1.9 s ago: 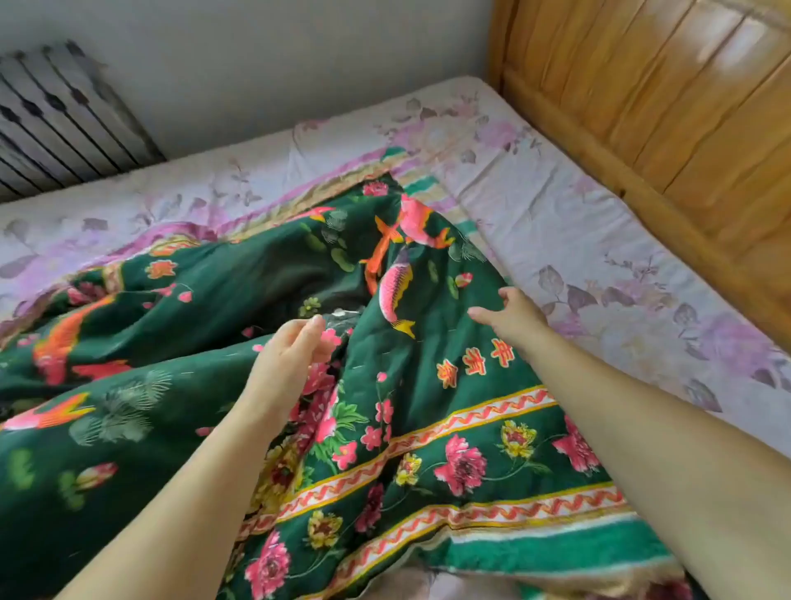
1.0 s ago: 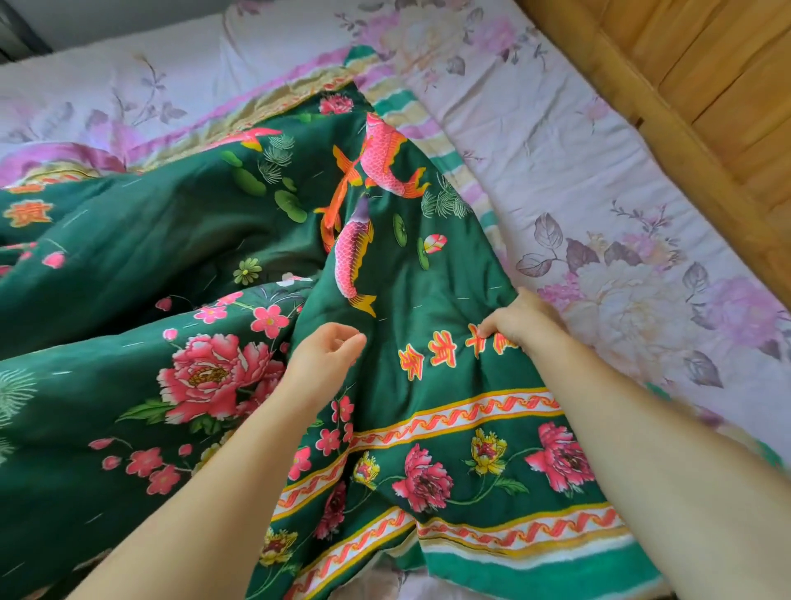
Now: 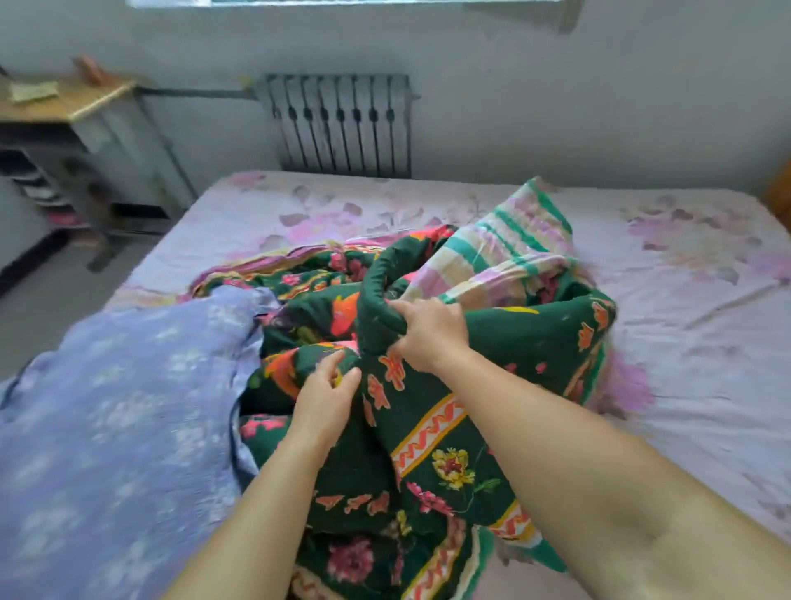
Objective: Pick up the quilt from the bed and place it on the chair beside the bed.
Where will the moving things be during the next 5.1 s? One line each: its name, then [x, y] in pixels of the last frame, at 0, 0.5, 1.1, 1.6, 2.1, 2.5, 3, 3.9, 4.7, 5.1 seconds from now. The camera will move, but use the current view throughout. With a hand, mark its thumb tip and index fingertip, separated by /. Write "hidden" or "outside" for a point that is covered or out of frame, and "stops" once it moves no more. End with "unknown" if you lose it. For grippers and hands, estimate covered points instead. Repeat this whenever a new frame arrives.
green floral quilt with fish pattern: [414, 365] [397, 338] [368, 311] [379, 329] [370, 323] [371, 327] [410, 373] outside hidden outside
left hand: [356, 368]/[345, 347] [319, 323]/[310, 301] [323, 335]/[318, 296] [329, 336]/[330, 325] [332, 337]/[335, 318] [332, 333]/[324, 325] [341, 355]/[327, 344] outside/[622, 590] outside outside/[532, 535]
right hand: [384, 340]/[383, 303] [412, 328]/[407, 290] [386, 349]/[387, 314] [382, 338]/[385, 311] [377, 337]/[384, 307] [373, 333]/[382, 309] [393, 357]/[400, 321] outside unknown

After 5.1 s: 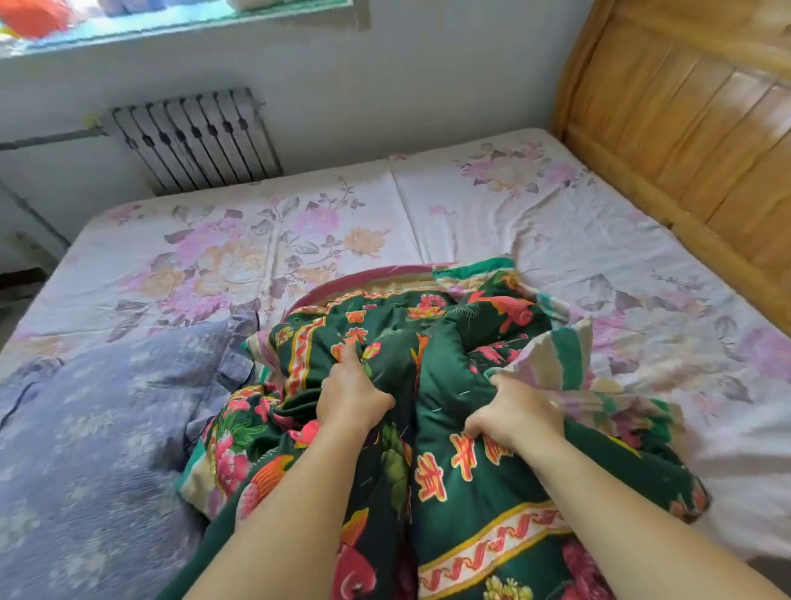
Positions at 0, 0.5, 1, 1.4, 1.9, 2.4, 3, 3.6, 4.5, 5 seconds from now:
green floral quilt with fish pattern: [420, 427] [409, 395] [395, 391] [393, 391] [390, 416] outside hidden hidden hidden hidden
left hand: [393, 397]/[351, 344] [364, 383]/[313, 325] [357, 383]/[319, 357] [361, 385]/[335, 378] [384, 384]/[377, 373] [370, 574]/[382, 448] unknown
right hand: [464, 426]/[486, 373] [443, 412]/[460, 368] [437, 420]/[458, 358] [427, 420]/[448, 365] [434, 438]/[465, 397] outside/[569, 584] unknown

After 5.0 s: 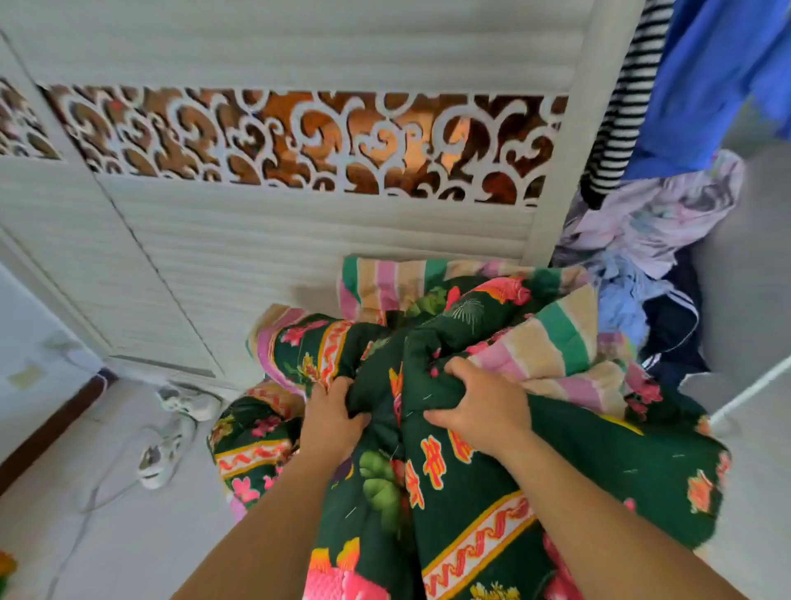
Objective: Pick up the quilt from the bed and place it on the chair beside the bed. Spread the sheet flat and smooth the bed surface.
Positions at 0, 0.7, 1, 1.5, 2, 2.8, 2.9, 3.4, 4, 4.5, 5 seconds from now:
green floral quilt with fish pattern: [457, 421] [417, 418] [438, 457] [469, 529] [407, 557] hidden hidden hidden hidden hidden hidden
left hand: [370, 412]/[353, 382] [367, 430]/[354, 401] [348, 474]/[332, 427] [319, 581]/[297, 519] outside unknown
right hand: [420, 405]/[439, 371] [386, 419]/[403, 395] [378, 458]/[407, 417] [359, 527]/[364, 460] outside unknown

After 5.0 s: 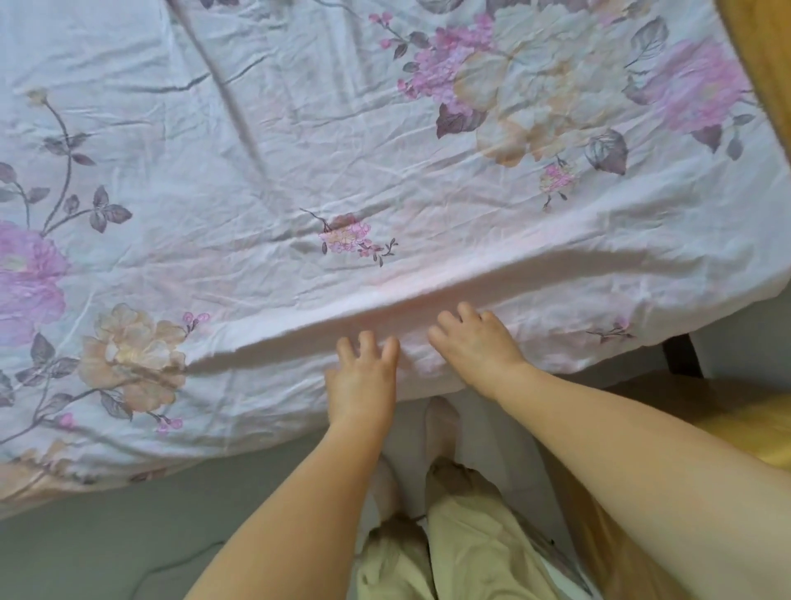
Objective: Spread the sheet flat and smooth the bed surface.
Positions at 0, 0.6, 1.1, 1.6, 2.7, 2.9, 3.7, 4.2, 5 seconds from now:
pale pink floral bed sheet: [321, 198] [286, 156] [319, 148] [336, 141] [296, 59] [302, 84] [313, 54] [312, 48] [352, 57]
left hand: [371, 375]/[383, 342] [364, 400]/[377, 388] [433, 364]/[443, 333] [559, 278]/[565, 253] outside outside outside outside [577, 43]/[578, 8]
right hand: [460, 336]/[441, 325] [487, 394]/[473, 396] [558, 333]/[551, 324] [591, 205]/[577, 182] outside outside outside outside [666, 16]/outside

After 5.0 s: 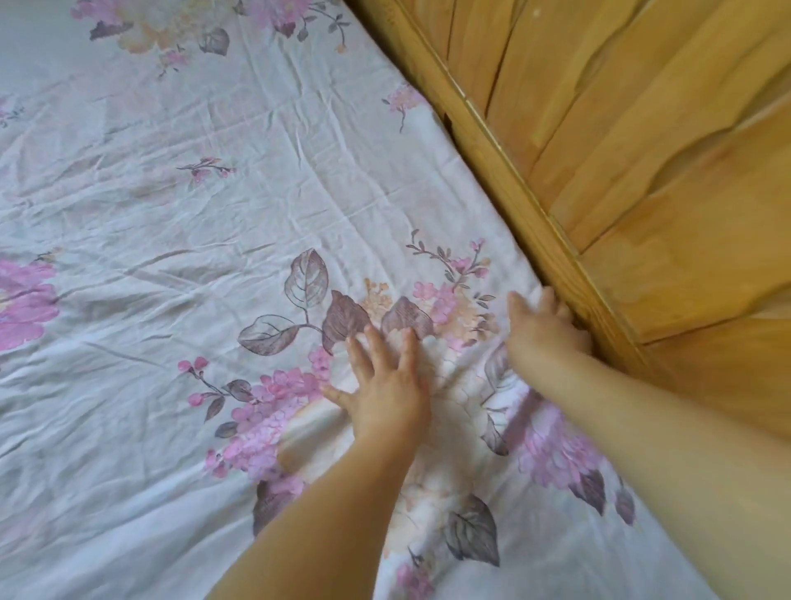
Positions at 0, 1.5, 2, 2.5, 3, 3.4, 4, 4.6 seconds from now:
pale pink floral bed sheet: [222, 297] [226, 557] outside stops
left hand: [415, 371]/[411, 325] outside outside outside unknown
right hand: [507, 326]/[504, 285] outside outside outside outside outside outside unknown

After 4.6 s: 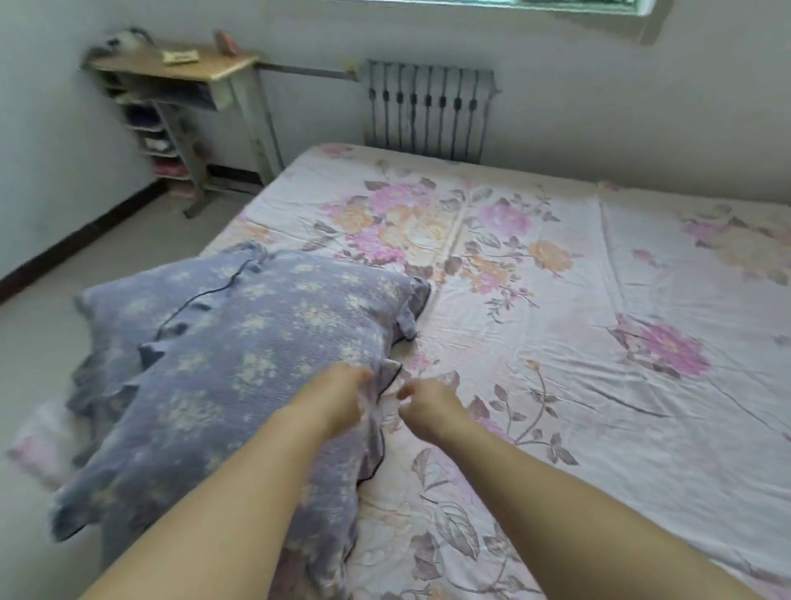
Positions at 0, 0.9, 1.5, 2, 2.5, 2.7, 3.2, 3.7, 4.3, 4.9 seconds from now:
pale pink floral bed sheet: [544, 328] [544, 328] [544, 328] [544, 328] [544, 328] [544, 328] [544, 328] [544, 328] [332, 171] [333, 168]
left hand: [359, 395]/[373, 372] outside outside [94, 204]/[118, 208] [121, 177]/[141, 183] [150, 161]/[169, 168] [238, 153]/[249, 162] [268, 179]/[266, 182] [276, 184]/[279, 193] unknown
right hand: [406, 403]/[397, 399] outside [6, 254]/[29, 254] [106, 211]/[128, 213] [136, 195]/[155, 201] [169, 179]/[186, 185] [236, 180]/[246, 181] [256, 191]/[255, 193] [263, 201]/[266, 206] unknown

